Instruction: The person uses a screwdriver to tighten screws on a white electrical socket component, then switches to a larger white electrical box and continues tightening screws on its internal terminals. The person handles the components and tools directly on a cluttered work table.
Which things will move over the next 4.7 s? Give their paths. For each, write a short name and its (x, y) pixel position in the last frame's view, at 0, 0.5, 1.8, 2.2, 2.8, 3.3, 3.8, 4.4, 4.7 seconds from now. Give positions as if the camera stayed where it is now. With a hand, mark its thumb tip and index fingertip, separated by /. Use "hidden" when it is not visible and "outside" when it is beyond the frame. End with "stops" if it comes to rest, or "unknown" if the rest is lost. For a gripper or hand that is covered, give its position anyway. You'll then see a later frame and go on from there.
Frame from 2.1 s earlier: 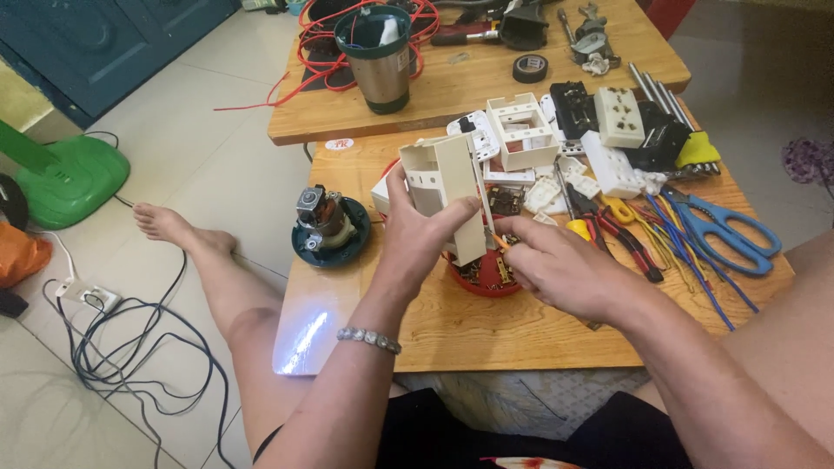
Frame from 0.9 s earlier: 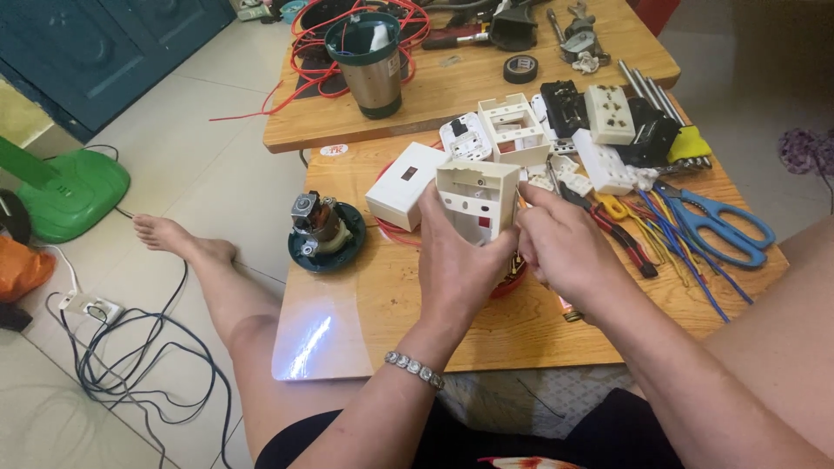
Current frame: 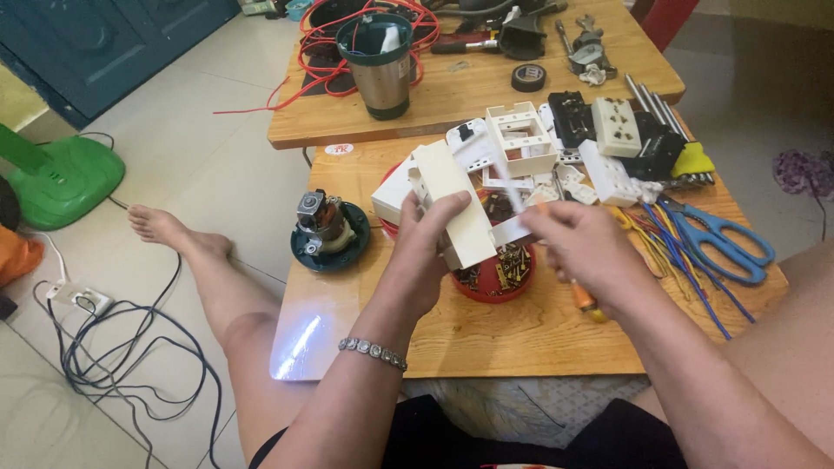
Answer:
cream electrical box with switch plate: (452, 202) (474, 195) (433, 203) (417, 221) (429, 246) (431, 216) (435, 205) (428, 225) (427, 224)
white plastic cover frame: (511, 198) (519, 114) (532, 107) stops
small orange tester screwdriver: (568, 267) (578, 171) (589, 234) (551, 246) stops
large yellow and red screwdriver: (589, 293) (589, 293) (589, 293) (589, 293) (589, 293) (578, 248) (607, 245) (570, 293) (575, 297)
left hand: (476, 185)/(434, 189) (477, 169)/(458, 174) (439, 214)/(416, 188) (443, 232)/(401, 201) (445, 254)/(410, 226) (437, 242)/(402, 194) (439, 228)/(409, 173) (437, 231)/(401, 204) (437, 232)/(399, 201)
right hand: (527, 219)/(530, 221) (575, 117)/(577, 127) (582, 229)/(595, 216) (556, 243)/(566, 224) (540, 250)/(541, 247) (560, 256)/(597, 247) (628, 240)/(603, 257) (582, 315)/(571, 322) (591, 317)/(575, 324)

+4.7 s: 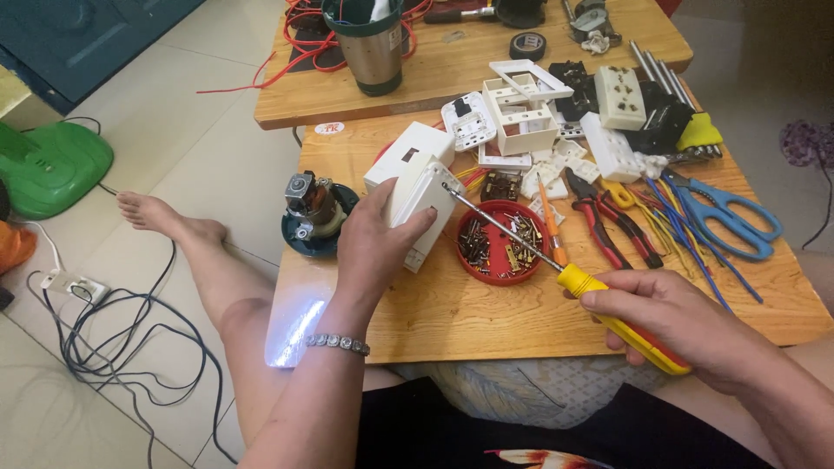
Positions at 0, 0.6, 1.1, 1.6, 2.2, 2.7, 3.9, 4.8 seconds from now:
cream electrical box with switch plate: (421, 208) (426, 211) (421, 220) (421, 209) (426, 212) (421, 201) (438, 197) (446, 197)
large yellow and red screwdriver: (575, 280) (584, 281) (592, 298) (590, 286) (609, 271) (614, 244) (639, 250) (625, 262)
left hand: (431, 216)/(392, 186) (431, 220)/(397, 190) (421, 242)/(398, 181) (440, 221)/(406, 154) (440, 230)/(415, 193) (438, 212)/(405, 165) (456, 217)/(416, 162) (461, 214)/(429, 170)
right hand: (592, 300)/(576, 308) (597, 298)/(587, 317) (619, 291)/(573, 315) (619, 264)/(570, 305) (617, 267)/(615, 307) (608, 269)/(616, 228) (653, 269)/(642, 243) (590, 250)/(588, 273)

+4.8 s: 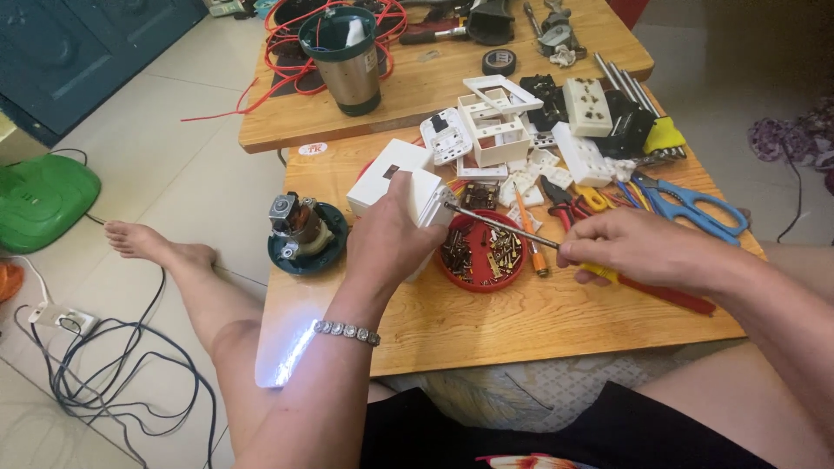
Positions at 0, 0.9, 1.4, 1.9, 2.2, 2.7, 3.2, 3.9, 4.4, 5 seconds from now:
cream electrical box with switch plate: (427, 208) (442, 207) (451, 206) (449, 205) (426, 208) (402, 212) stops
large yellow and red screwdriver: (586, 261) (580, 258) (588, 253) (602, 249) (625, 266) (557, 242) (548, 237) (553, 244) (548, 259) (551, 242)
left hand: (442, 225)/(409, 184) (451, 232)/(433, 195) (461, 229)/(434, 170) (455, 229)/(435, 182) (441, 225)/(410, 189) (419, 208)/(380, 184) (419, 219)/(380, 195) stops
right hand: (567, 253)/(567, 275) (549, 251)/(549, 272) (542, 248)/(541, 246) (557, 233)/(547, 242) (563, 243)/(546, 235) (506, 237)/(504, 240) (499, 237)/(507, 239) (490, 236)/(503, 241) (497, 252)/(501, 257) (510, 231)/(494, 233)

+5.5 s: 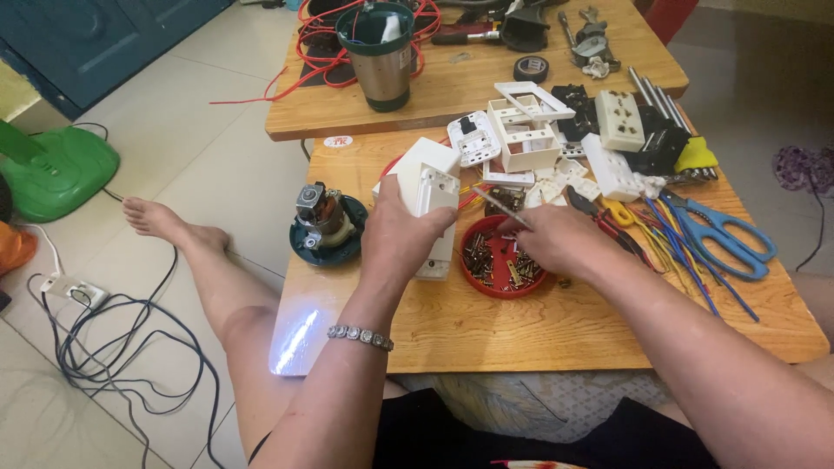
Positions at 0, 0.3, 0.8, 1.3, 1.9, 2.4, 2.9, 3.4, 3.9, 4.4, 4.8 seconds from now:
cream electrical box with switch plate: (433, 214) (433, 213) (431, 211) (430, 210) (431, 211) (455, 218) (458, 200) (466, 191) (468, 190) (428, 164) (431, 170)
large yellow and red screwdriver: (567, 253) (568, 253) (579, 270) (583, 267) (581, 281) (597, 307) (602, 262) (561, 242) (550, 242) (576, 238) (574, 276)
left hand: (449, 215)/(408, 185) (448, 216)/(409, 186) (450, 214)/(409, 184) (454, 204)/(407, 176) (457, 205)/(408, 178) (472, 208)/(434, 184) (443, 163)/(448, 196) (480, 177)/(456, 141) (473, 171)/(474, 164) (424, 173)/(395, 141) (404, 157)/(393, 150)
right hand: (529, 232)/(511, 228) (528, 235)/(511, 234) (533, 252)/(512, 261) (546, 248)/(525, 248) (535, 267)/(519, 272) (542, 227)/(524, 233) (571, 188)/(554, 179) (525, 191)/(514, 189) (550, 287)/(561, 244) (595, 266)/(585, 238) (599, 304)/(586, 281)

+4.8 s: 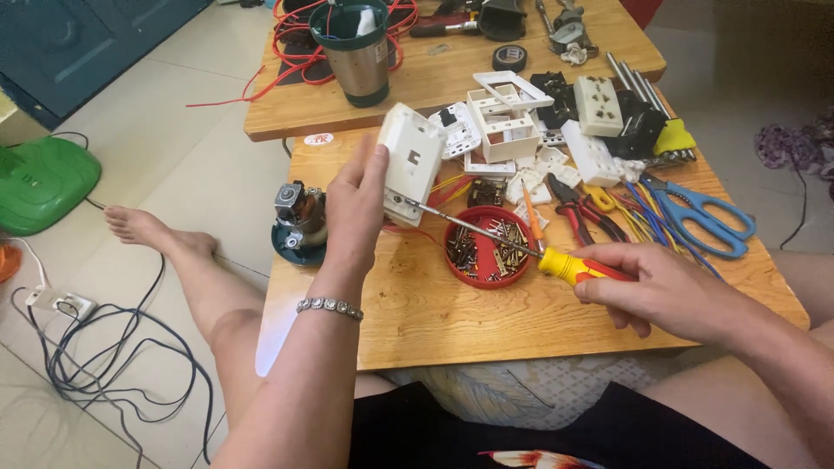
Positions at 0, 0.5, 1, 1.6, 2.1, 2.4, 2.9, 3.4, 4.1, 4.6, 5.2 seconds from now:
cream electrical box with switch plate: (409, 164) (423, 169) (423, 166) (422, 167) (420, 161) (416, 159) (419, 166) (432, 156) (442, 164) (451, 167) (450, 161)
large yellow and red screwdriver: (556, 263) (551, 267) (554, 272) (552, 273) (544, 277) (536, 272) (552, 257) (579, 252) (583, 254) (590, 265) (593, 262)
left hand: (380, 152)/(370, 146) (402, 158)/(390, 149) (408, 157)/(390, 143) (405, 156)/(393, 152) (404, 154)/(392, 144) (400, 159)/(383, 146) (404, 161)/(386, 152) (435, 172)/(398, 145) (441, 187)/(410, 149) (456, 189)/(425, 151) (455, 186)/(422, 147)
right hand: (582, 290)/(569, 268) (577, 293)/(559, 279) (584, 291)/(564, 294) (584, 292)/(559, 292) (583, 279)/(537, 300) (586, 264)/(536, 296) (568, 285)/(565, 267) (589, 279)/(600, 278) (609, 274)/(594, 244) (594, 291)/(591, 265) (557, 248)/(569, 290)

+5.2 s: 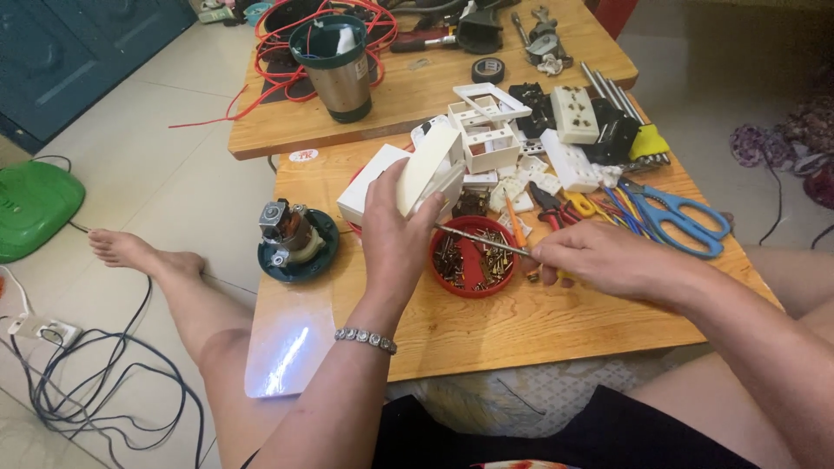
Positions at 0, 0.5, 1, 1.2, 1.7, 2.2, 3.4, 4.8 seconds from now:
small orange tester screwdriver: (520, 237) (520, 237) (520, 237) (520, 237) (520, 237) (520, 237) (520, 237) (469, 225)
large yellow and red screwdriver: (573, 266) (578, 268) (569, 262) (568, 266) (568, 271) (560, 263) (612, 223) (605, 226)
left hand: (437, 197)/(403, 161) (440, 194)/(404, 160) (438, 192)/(402, 158) (441, 195)/(407, 160) (447, 195)/(409, 158) (448, 197)/(408, 165) (404, 176)/(376, 175) (402, 182)/(377, 170)
right hand: (537, 253)/(552, 294) (524, 269)/(516, 271) (508, 257)/(514, 275) (508, 266)/(512, 270) (503, 263)/(501, 260) (499, 247)/(499, 272) (518, 186)/(515, 179) (492, 232)/(482, 243)

